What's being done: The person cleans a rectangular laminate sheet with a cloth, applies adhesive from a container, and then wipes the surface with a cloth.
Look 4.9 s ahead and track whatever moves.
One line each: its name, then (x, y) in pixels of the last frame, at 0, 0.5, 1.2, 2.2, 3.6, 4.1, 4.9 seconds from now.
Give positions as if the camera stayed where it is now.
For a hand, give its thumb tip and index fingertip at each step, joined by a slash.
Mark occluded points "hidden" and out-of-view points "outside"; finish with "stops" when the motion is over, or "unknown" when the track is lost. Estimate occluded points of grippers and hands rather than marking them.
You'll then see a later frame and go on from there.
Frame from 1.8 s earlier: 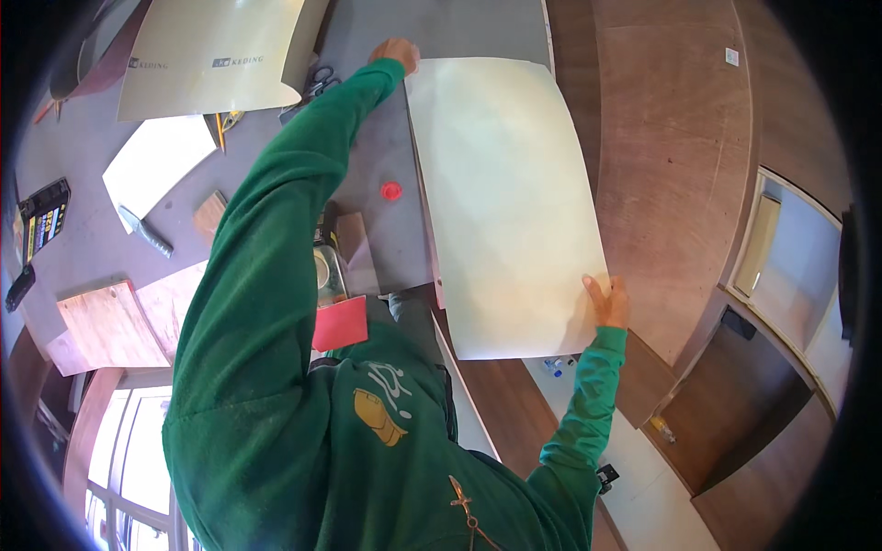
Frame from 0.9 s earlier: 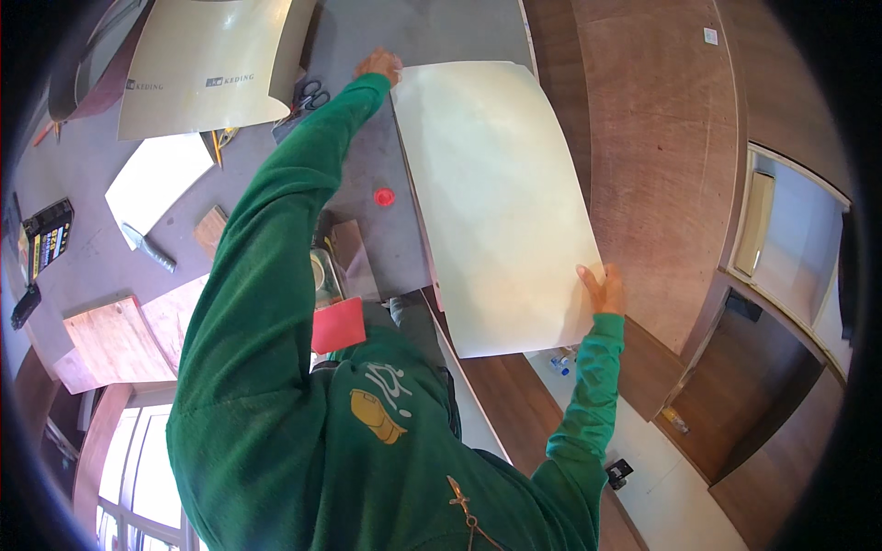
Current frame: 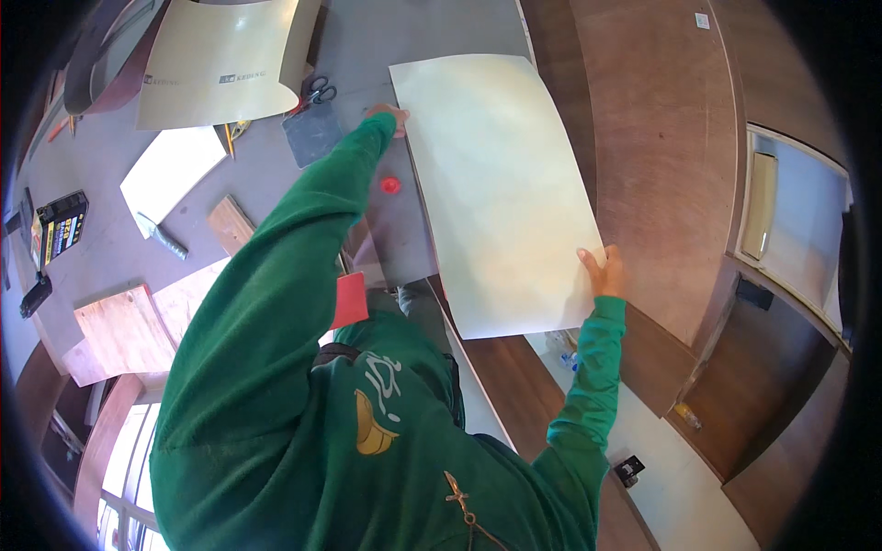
cream rectangular laminate sheet: (498, 193) (500, 192) (502, 197) (497, 193) (494, 197) (480, 181) (497, 202)
left hand: (410, 112)/(405, 118) (409, 112)/(401, 123) (408, 116)/(402, 126) (434, 197)/(426, 195) (432, 189)/(420, 188) (437, 245)/(427, 238) (441, 243)/(434, 242)
right hand: (584, 253)/(602, 256) (582, 254)/(601, 257) (579, 255)/(598, 259) (570, 243)/(588, 245) (559, 239)/(577, 241) (553, 235)/(574, 231) (555, 251)/(574, 254)

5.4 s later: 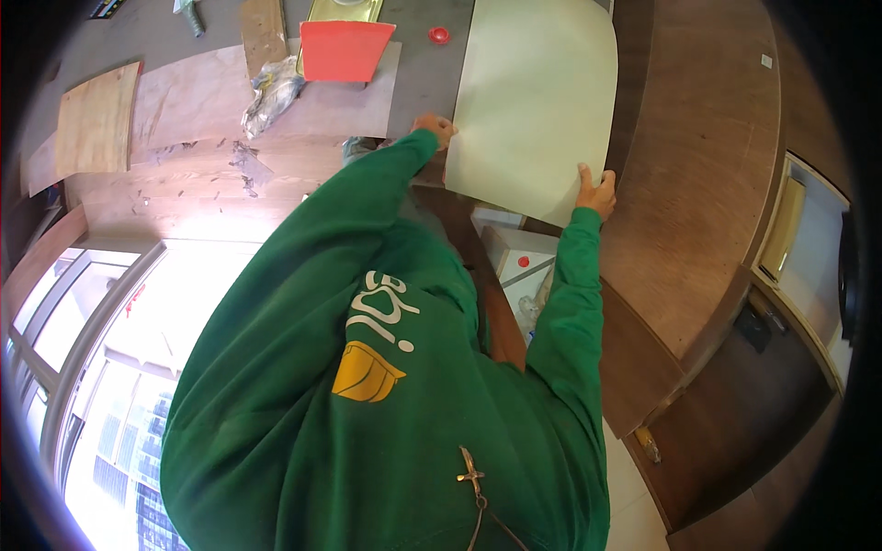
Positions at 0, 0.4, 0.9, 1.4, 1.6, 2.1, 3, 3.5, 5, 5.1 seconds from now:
cream rectangular laminate sheet: (536, 102) (535, 108) (533, 87) (516, 89) (517, 82) (517, 98) (504, 90) (507, 87) (499, 79) (496, 82)
left hand: (457, 133)/(449, 133) (458, 155)/(445, 150) (453, 151)/(440, 144) (441, 155)/(436, 147) (487, 59)/(479, 57) (555, 7)/(559, 2) outside outside outside outside
right hand: (582, 164)/(599, 178) (583, 167)/(598, 181) (581, 165)/(595, 175) (581, 173)/(590, 186) (581, 169)/(589, 182) (571, 186)/(578, 201) (571, 169)/(583, 181) (567, 169)/(580, 181) (546, 162)/(558, 174) (541, 168)/(557, 180)

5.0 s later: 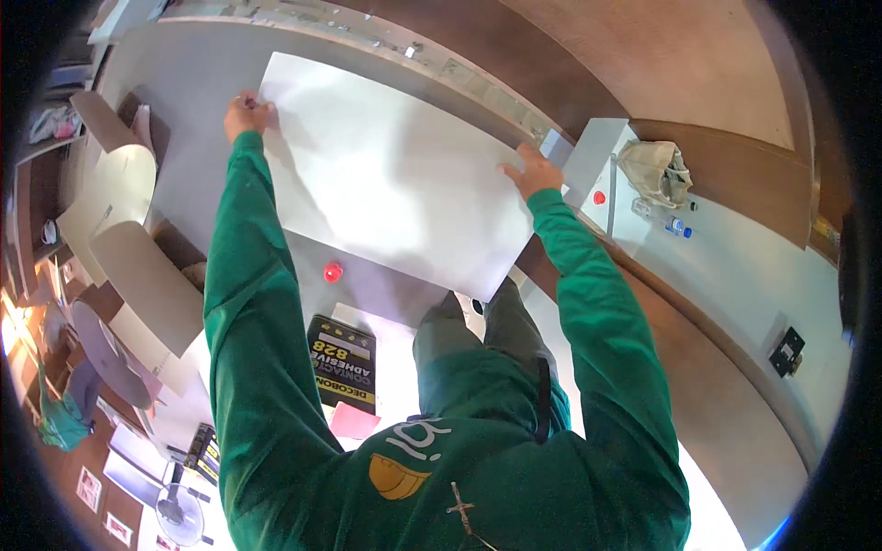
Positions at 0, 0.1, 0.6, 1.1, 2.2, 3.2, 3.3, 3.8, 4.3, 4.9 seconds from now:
white cloth: (142, 127) (142, 127) (142, 127) (142, 127) (142, 127) hidden hidden (312, 157) (354, 184) (347, 158)
left hand: (269, 106)/(255, 98) (276, 106)/(261, 97) (259, 115)/(247, 102) (275, 108)/(257, 89) (249, 144)/(237, 139) (156, 111)/(152, 112) (143, 108)/(139, 106) (329, 153)/(317, 141) (363, 252)/(347, 249) (395, 230)/(376, 222)
right hand: (502, 168)/(521, 153) (508, 174)/(527, 156) (406, 234)/(401, 200) (350, 180)/(344, 142) (305, 130)/(286, 107) (306, 138)/(292, 117) (300, 139)/(286, 119) (341, 133)/(337, 119) (412, 148)/(403, 117) (340, 158)/(321, 125)

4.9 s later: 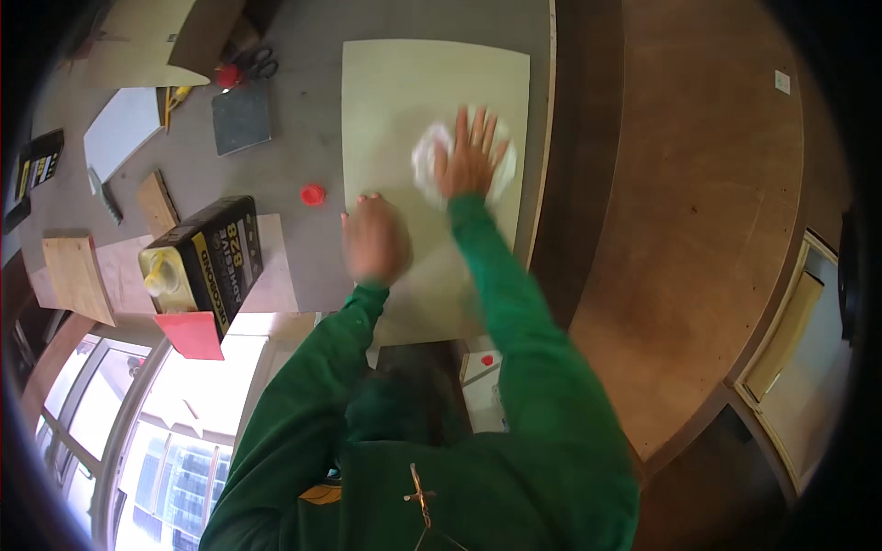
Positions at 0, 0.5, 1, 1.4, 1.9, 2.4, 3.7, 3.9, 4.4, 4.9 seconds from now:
white cloth: (463, 163) (459, 210) (446, 200) (427, 159) (374, 159) (369, 157) (434, 239) (462, 298) (487, 284) (416, 217)
left hand: (388, 228)/(388, 206) (390, 231)/(388, 207) (391, 231)/(388, 208) (394, 229)/(391, 207) (398, 227)/(394, 212) (401, 229)/(397, 219) (388, 226)/(387, 213) (390, 223)/(390, 211) (420, 103)/(420, 91) (435, 101)/(437, 92)
right hand: (438, 141)/(467, 110) (439, 205)/(468, 173) (424, 203)/(455, 169) (411, 150)/(438, 115) (367, 147)/(385, 106) (360, 142)/(379, 102) (426, 191)/(457, 166) (434, 273)/(464, 251) (450, 259)/(484, 238) (360, 210)/(386, 170)

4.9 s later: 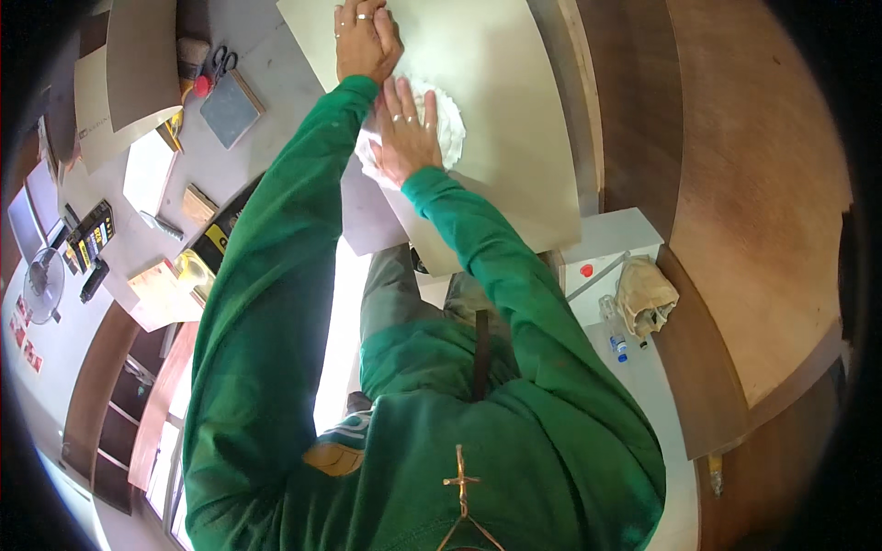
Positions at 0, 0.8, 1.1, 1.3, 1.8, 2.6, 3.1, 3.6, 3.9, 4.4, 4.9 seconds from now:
white cloth: (411, 134) (508, 210) (450, 243) (550, 220) (479, 236) (487, 223) (506, 54) (441, 76) (453, 145) (391, 25) (357, 54)
left hand: (383, 10)/(381, 1) (387, 12)/(383, 4) (380, 8)/outside (393, 9)/(386, 0) (380, 12)/(375, 3) (386, 12)/(377, 2) (389, 10)/(383, 1) (352, 13)/(352, 1) (367, 186)/(358, 176) (389, 196)/(378, 188) (391, 201)/(381, 193)
right hand: (374, 146)/(380, 97) (491, 189)/(534, 175) (432, 226)/(472, 207) (541, 200)/(578, 207) (471, 216)/(516, 214) (471, 208)/(516, 195) (468, 46)/(506, 10) (408, 72)/(425, 27) (424, 151)/(431, 107) (351, 21)/outside (322, 58)/(323, 20)

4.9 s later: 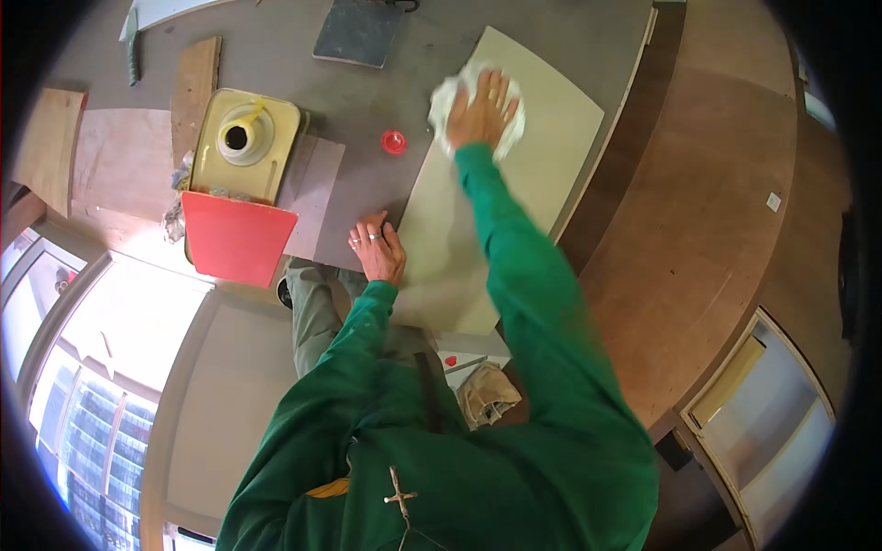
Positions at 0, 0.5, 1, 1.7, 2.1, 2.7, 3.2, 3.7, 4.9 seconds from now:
white cloth: (477, 113) (467, 129) (456, 157) (480, 114) (478, 113) (435, 294) (502, 248) (488, 236) (509, 156)
left hand: (386, 229)/(383, 217) (389, 230)/(383, 217) (391, 224)/(384, 210) (398, 233)/(391, 218) (389, 231)/(385, 218) (440, 201)/(446, 193) (452, 214)/(457, 201) (451, 211)/(457, 199) (472, 218)/(469, 205)
right hand: (459, 89)/(487, 70) (449, 110)/(478, 88) (440, 136)/(470, 112) (467, 91)/(498, 75) (467, 87)/(497, 71) (428, 282)/(456, 270) (502, 225)/(528, 219) (469, 224)/(500, 202) (498, 134)/(523, 116)

